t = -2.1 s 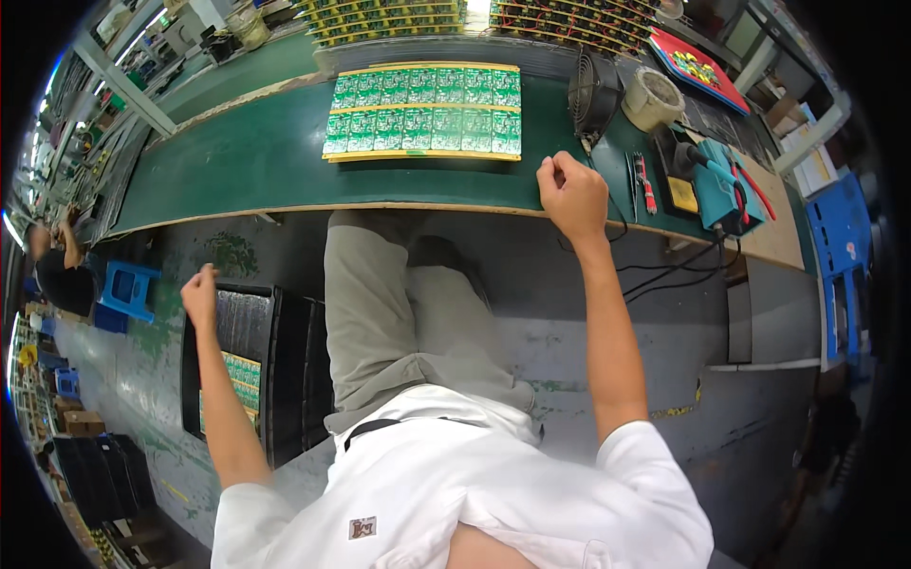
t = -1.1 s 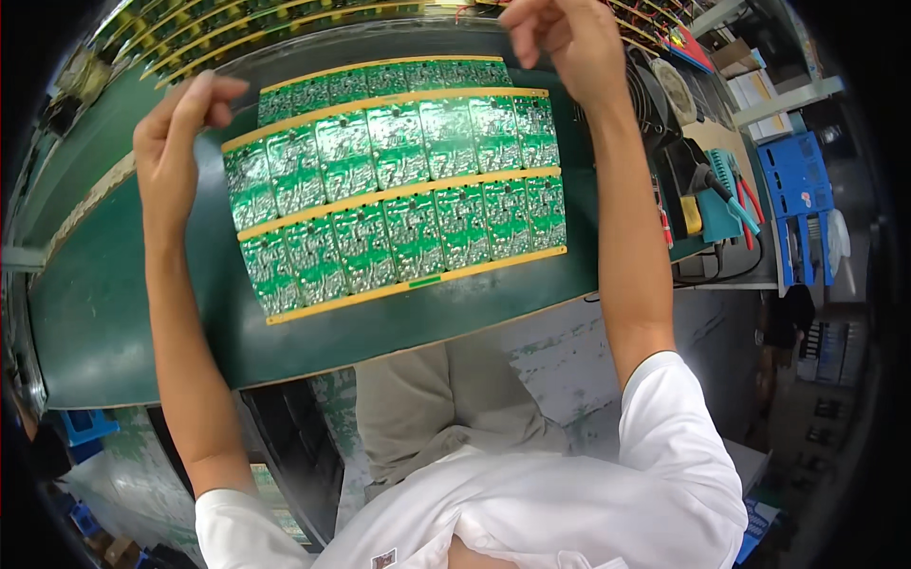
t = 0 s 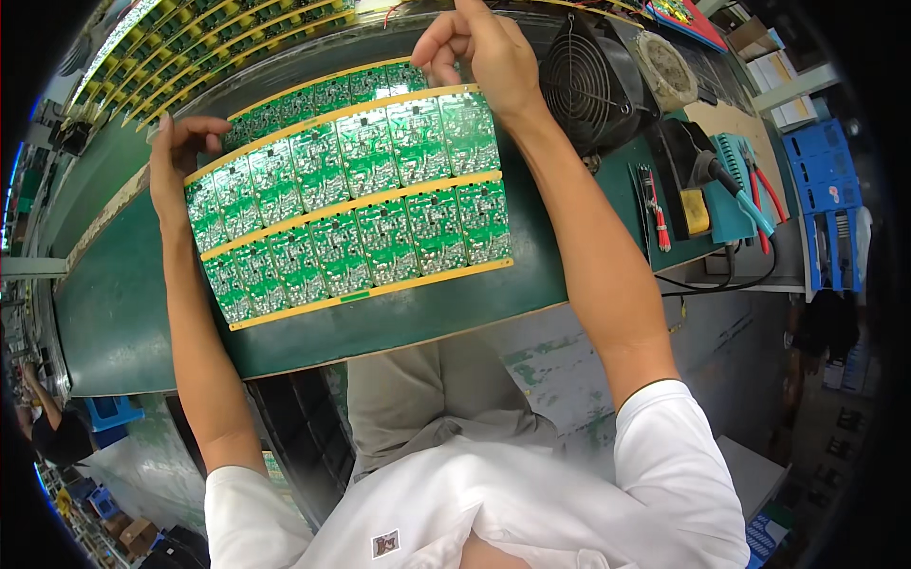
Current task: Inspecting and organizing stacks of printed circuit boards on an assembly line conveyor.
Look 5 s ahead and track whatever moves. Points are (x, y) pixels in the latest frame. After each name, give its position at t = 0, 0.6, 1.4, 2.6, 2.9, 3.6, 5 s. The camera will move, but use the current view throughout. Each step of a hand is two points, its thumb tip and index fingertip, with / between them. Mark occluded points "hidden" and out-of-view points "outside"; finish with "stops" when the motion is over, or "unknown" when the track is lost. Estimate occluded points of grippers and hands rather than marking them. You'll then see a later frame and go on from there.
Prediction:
green circuit board panel with yellow edges: (350, 205) (349, 207) (344, 208) (339, 212) (338, 212) (336, 210) (376, 179)
left hand: (169, 121)/(224, 127) (158, 124)/(219, 122) (160, 121)/(225, 117) (156, 122)/(228, 117) (159, 122)/(229, 118) (166, 114)/(238, 112) unknown
right hand: outside/(410, 63) outside/(413, 54) outside/(417, 49) outside/(428, 48) outside/(427, 51) outside/(450, 46) (498, 1)/(453, 45)

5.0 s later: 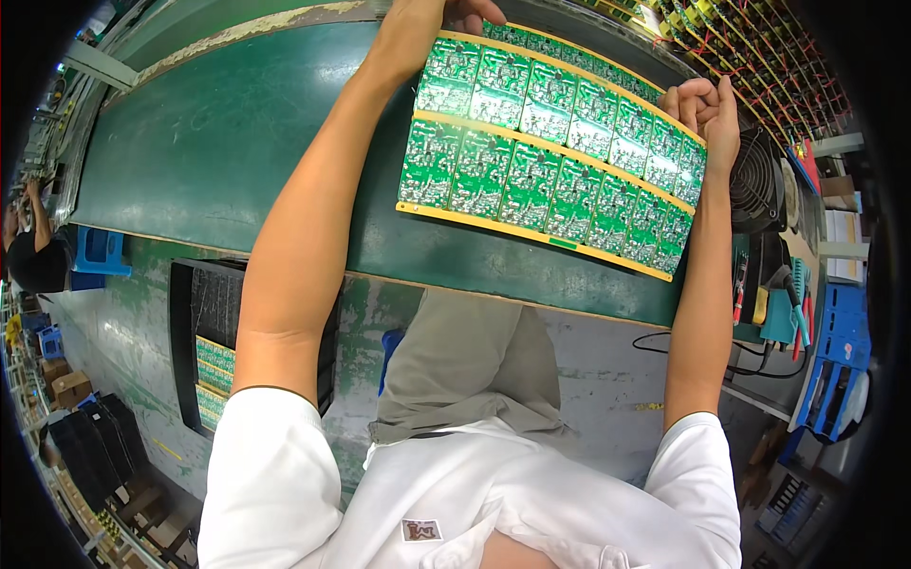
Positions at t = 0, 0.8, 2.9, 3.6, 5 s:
green circuit board panel with yellow edges: (561, 149) (563, 143) (556, 145) (556, 145) (541, 144)
right hand: (721, 83)/(682, 92) (717, 81)/(679, 90) (715, 79)/(669, 87) (713, 73)/(664, 85) (671, 63)/(638, 86)

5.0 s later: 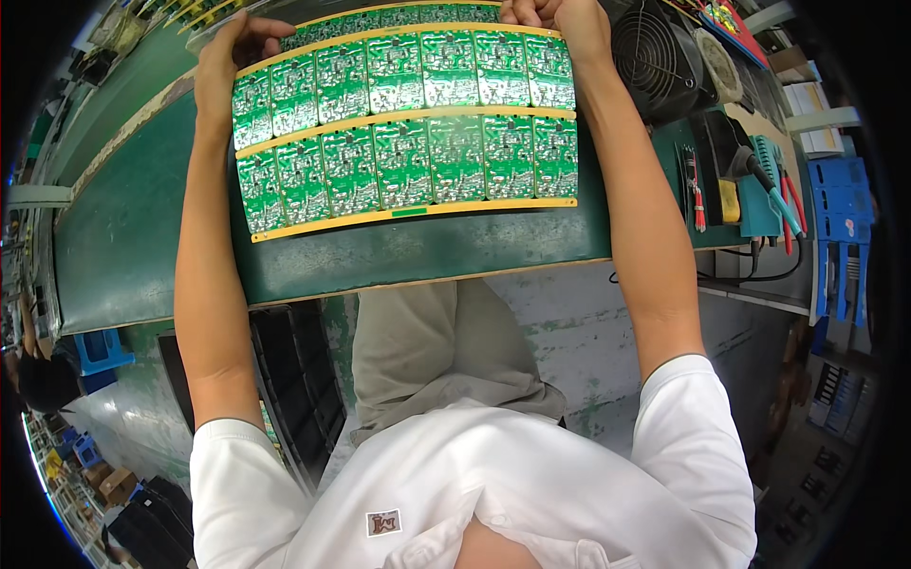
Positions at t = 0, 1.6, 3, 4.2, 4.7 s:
green circuit board panel with yellow edges: (403, 115) hidden (103, 237) (92, 235) (92, 235)
left hand: (245, 18)/(287, 30) (374, 147)/(376, 15) (112, 239)/(88, 235) (270, 1)/(278, 27) (250, 21)/(237, 79)

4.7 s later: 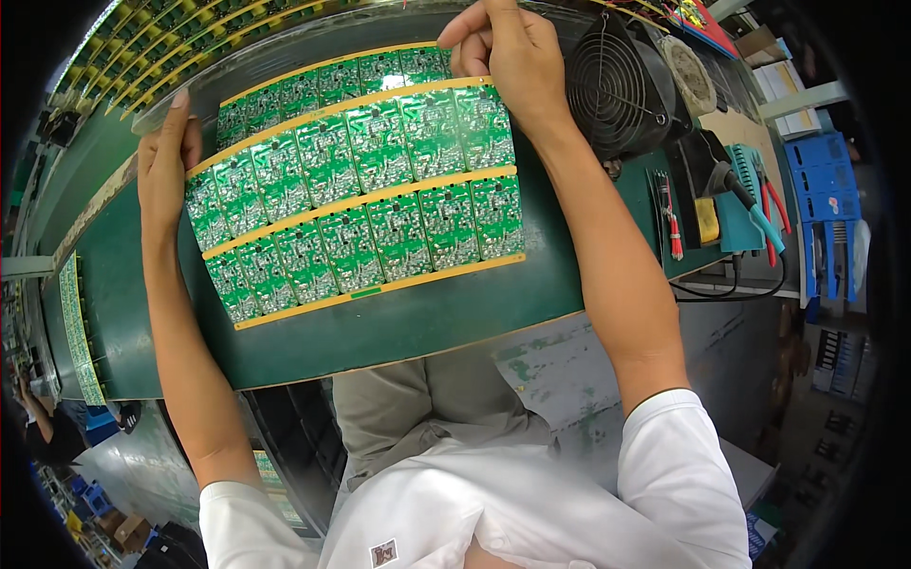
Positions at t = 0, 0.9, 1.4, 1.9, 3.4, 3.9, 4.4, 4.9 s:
left hand: (185, 101)/(183, 167) (169, 99)/(179, 162) (174, 99)/(181, 161) (168, 100)/(178, 162) (160, 99)/(194, 160) stops
right hand: outside/(440, 47) outside/(435, 19) stops

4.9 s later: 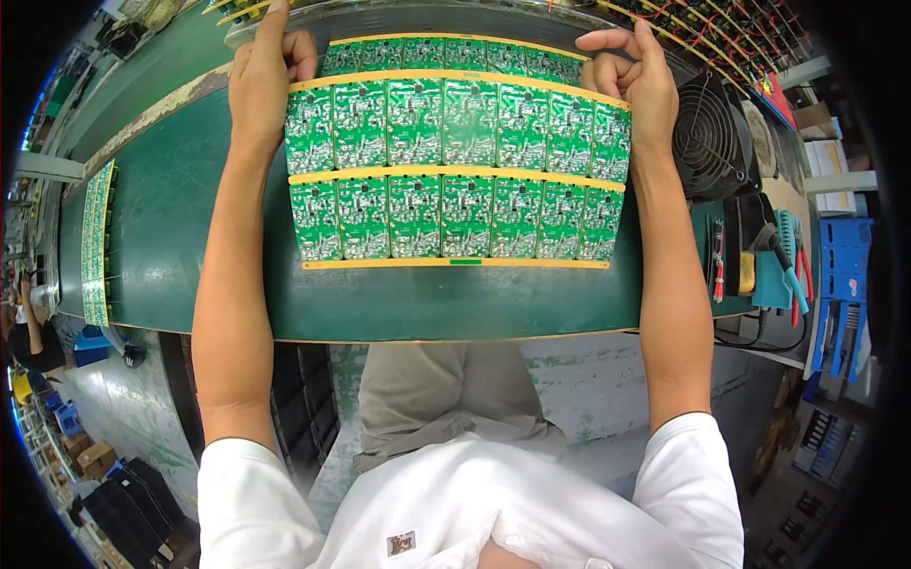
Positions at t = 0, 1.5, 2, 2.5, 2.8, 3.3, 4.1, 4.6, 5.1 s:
green circuit board panel with yellow edges: (464, 171) (467, 168) (463, 167) (457, 167) (462, 167) (464, 166) (466, 160) (469, 156) (476, 151)

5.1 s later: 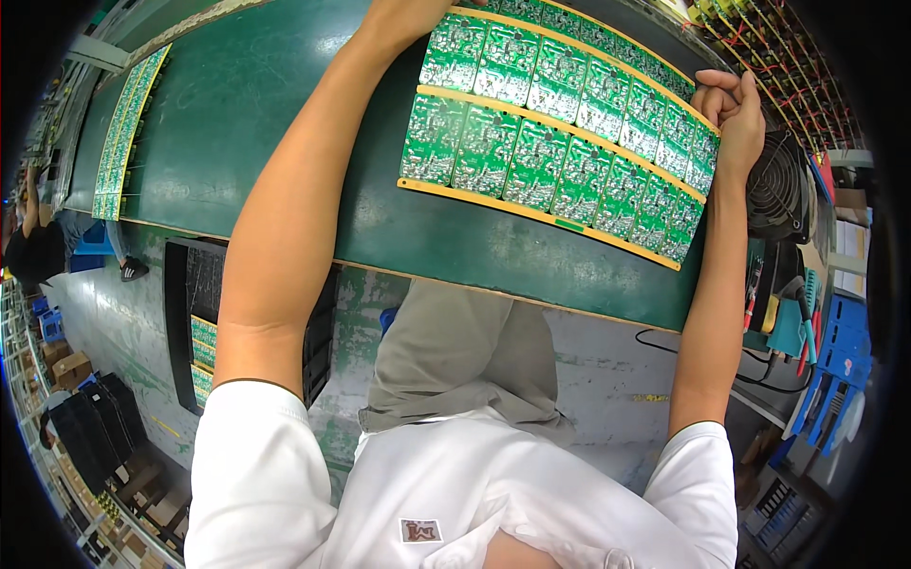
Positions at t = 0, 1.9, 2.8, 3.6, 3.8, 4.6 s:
left hand: outside/(441, 9) outside/(456, 2) outside outside stops

